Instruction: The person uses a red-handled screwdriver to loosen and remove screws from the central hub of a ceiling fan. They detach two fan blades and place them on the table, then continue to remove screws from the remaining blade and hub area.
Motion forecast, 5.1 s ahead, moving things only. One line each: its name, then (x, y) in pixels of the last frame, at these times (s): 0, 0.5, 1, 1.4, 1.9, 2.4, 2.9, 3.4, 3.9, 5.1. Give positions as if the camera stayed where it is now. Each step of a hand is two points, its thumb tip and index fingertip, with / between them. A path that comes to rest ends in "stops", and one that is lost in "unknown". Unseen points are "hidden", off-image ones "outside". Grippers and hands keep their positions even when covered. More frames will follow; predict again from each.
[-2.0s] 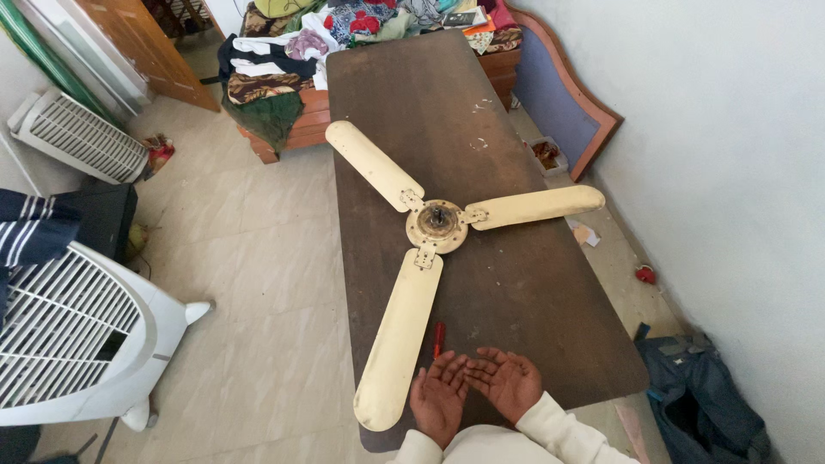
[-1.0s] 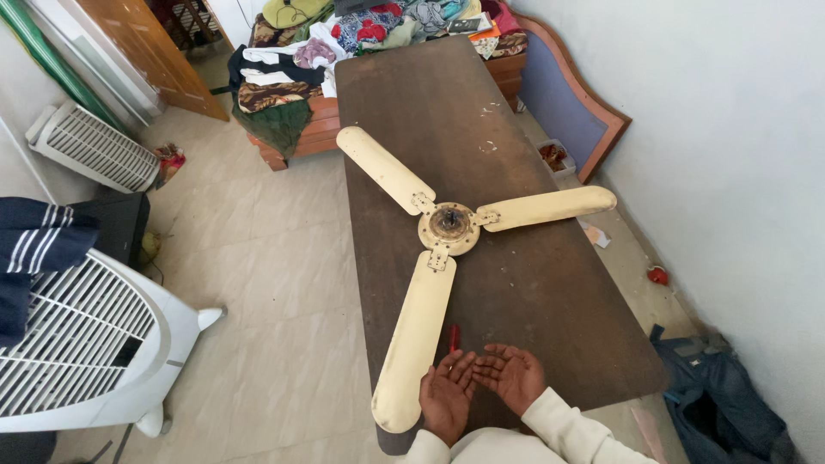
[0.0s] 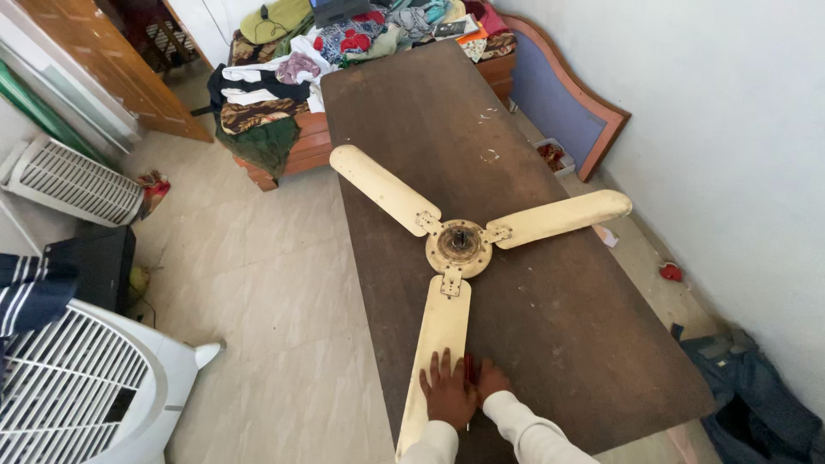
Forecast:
red-handled screwdriver: (470, 370) (519, 294) (484, 238) (474, 232) (472, 230) (472, 229) (471, 229) hidden hidden hidden
left hand: (470, 389)/(459, 359) (470, 363)/(455, 331) (480, 330)/(465, 294) (481, 319)/(464, 287) (478, 321)/(463, 289) (464, 314)/(465, 291) (476, 322)/(467, 293) (473, 323)/(443, 281) (469, 326)/(442, 280) (471, 329)/(439, 286)
right hand: (464, 379)/(484, 365) (513, 303)/(524, 291) (471, 250)/(480, 242) (465, 252)/(471, 243) (462, 248)/(469, 234) (460, 248)/(470, 232) (459, 249)/(469, 237) (456, 242)/(458, 238) (464, 250)/(455, 251) (460, 259)/(446, 245)

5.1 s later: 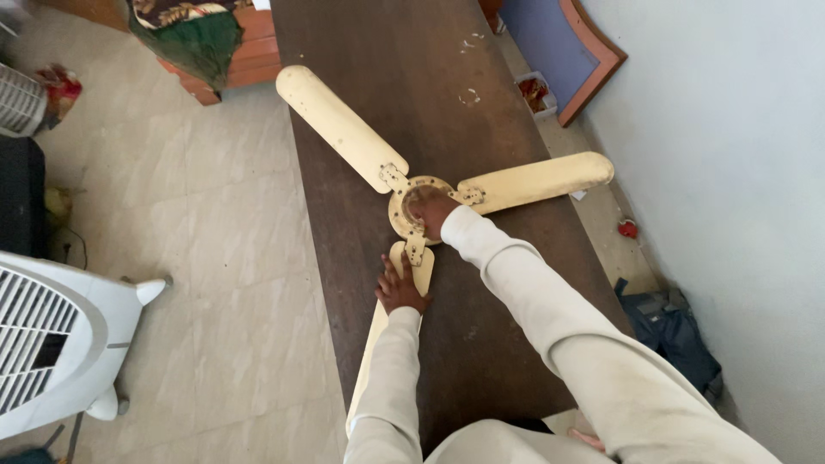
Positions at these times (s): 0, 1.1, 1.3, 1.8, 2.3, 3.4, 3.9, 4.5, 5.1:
cream three-blade ceiling fan: (421, 210) (421, 210) (421, 210) (421, 210) (421, 210) (419, 215) (429, 272) (433, 301) (434, 296)
red-handled screwdriver: hidden hidden hidden hidden (417, 216) (408, 229) (411, 285) (414, 305) (417, 306)
left hand: (431, 298)/(401, 251) (425, 283)/(407, 245) (424, 285)/(409, 243) (431, 246)/(406, 221) (423, 225)/(416, 208) (416, 240)/(408, 226) (423, 295)/(416, 286) (423, 315)/(419, 303) (425, 312)/(420, 299)
right hand: (426, 225)/(412, 208) (416, 210)/(408, 199) (423, 207)/(416, 198) (412, 221)/(410, 220) (424, 220)/(418, 195) (419, 239)/(412, 199) (428, 293)/(423, 248) (422, 306)/(420, 264) (418, 300)/(417, 298)

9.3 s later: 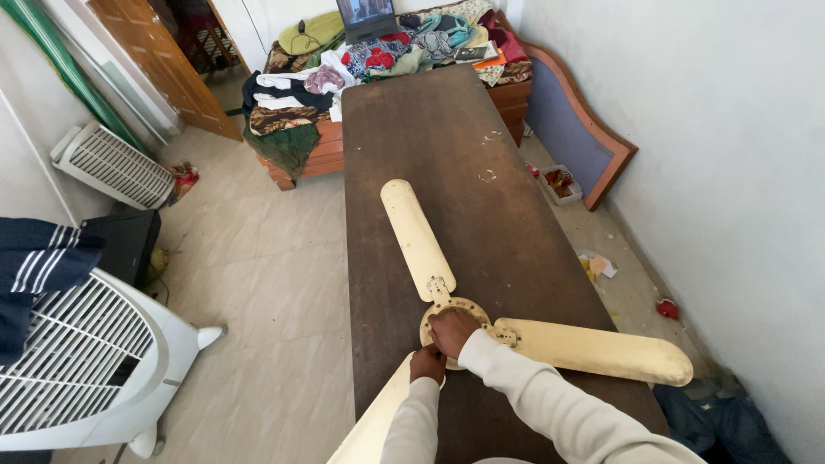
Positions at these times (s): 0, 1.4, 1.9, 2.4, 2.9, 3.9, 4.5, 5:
red-handled screwdriver: hidden hidden (450, 343) (495, 344) (493, 350) (496, 348) stops
left hand: (444, 352)/(441, 350) (448, 350)/(446, 348) (445, 358)/(444, 353) (444, 354)/(441, 346) (441, 353)/(441, 359) (445, 347)/(439, 352) (465, 386)/(467, 387) (467, 385)/(470, 384)
right hand: (433, 333)/(436, 330) (438, 337)/(442, 331) (454, 340)/(452, 339) (514, 351)/(510, 339) (515, 355)/(511, 344) (519, 351)/(515, 342) (527, 352)/(523, 343) (527, 351)/(523, 343)

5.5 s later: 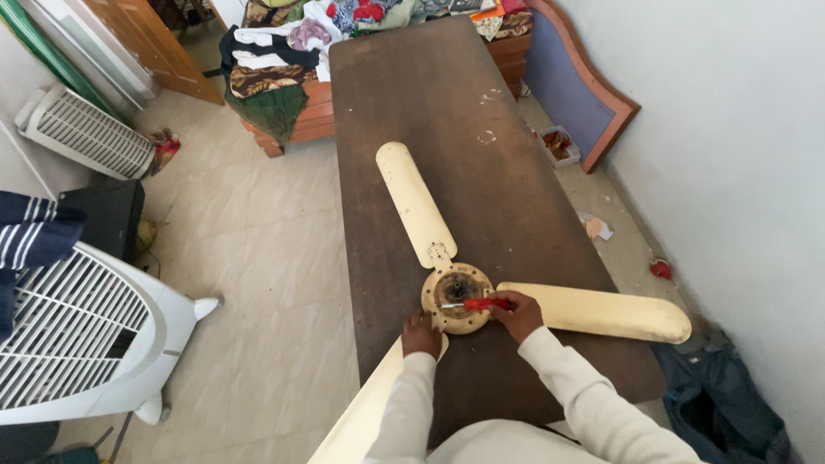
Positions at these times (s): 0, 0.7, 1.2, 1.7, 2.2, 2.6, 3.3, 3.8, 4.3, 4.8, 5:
red-handled screwdriver: (474, 304) (448, 309) (454, 305) (453, 303) (450, 305) (452, 304) (453, 304) (438, 307) (424, 311) hidden hidden
left hand: (437, 329)/(429, 313) (436, 335)/(438, 336) (431, 345)/(444, 320) (440, 351)/(442, 319) (435, 345)/(435, 315) (436, 346)/(437, 315) (440, 347)/(435, 319) (438, 338)/(430, 318) (435, 305)/(429, 296) (429, 294)/(426, 297) (429, 297)/(424, 292)
right hand: (491, 308)/(493, 298) (451, 304)/(456, 295) (459, 298)/(466, 287) (457, 297)/(462, 287) (453, 298)/(458, 289) (455, 296)/(461, 285) (456, 297)/(462, 289) (430, 304)/(428, 298) (432, 307)/(428, 305) (417, 296)/(424, 293) (420, 296)/(426, 296)

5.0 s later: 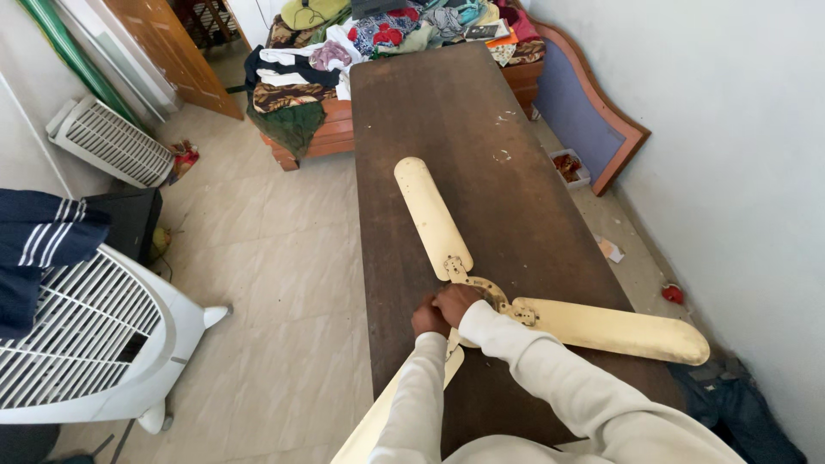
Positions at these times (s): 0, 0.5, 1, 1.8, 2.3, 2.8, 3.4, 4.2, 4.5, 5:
red-handled screwdriver: hidden hidden hidden (439, 315) hidden hidden hidden (443, 301) (441, 306) (447, 298)
left hand: (444, 303)/(439, 298) (445, 314)/(445, 307) (446, 311)/(440, 300) (447, 312)/(444, 304) (445, 310)/(439, 300) (453, 311)/(444, 284) (452, 313)/(438, 283) (442, 307)/(433, 278) (448, 306)/(441, 295) (446, 308)/(445, 290)
right hand: (436, 300)/(442, 301) (440, 308)/(435, 309) (442, 316)/(438, 315) (443, 307)/(439, 307) (437, 306)/(438, 304) (446, 310)/(439, 312) (442, 307)/(436, 307) (442, 296)/(438, 295) stops

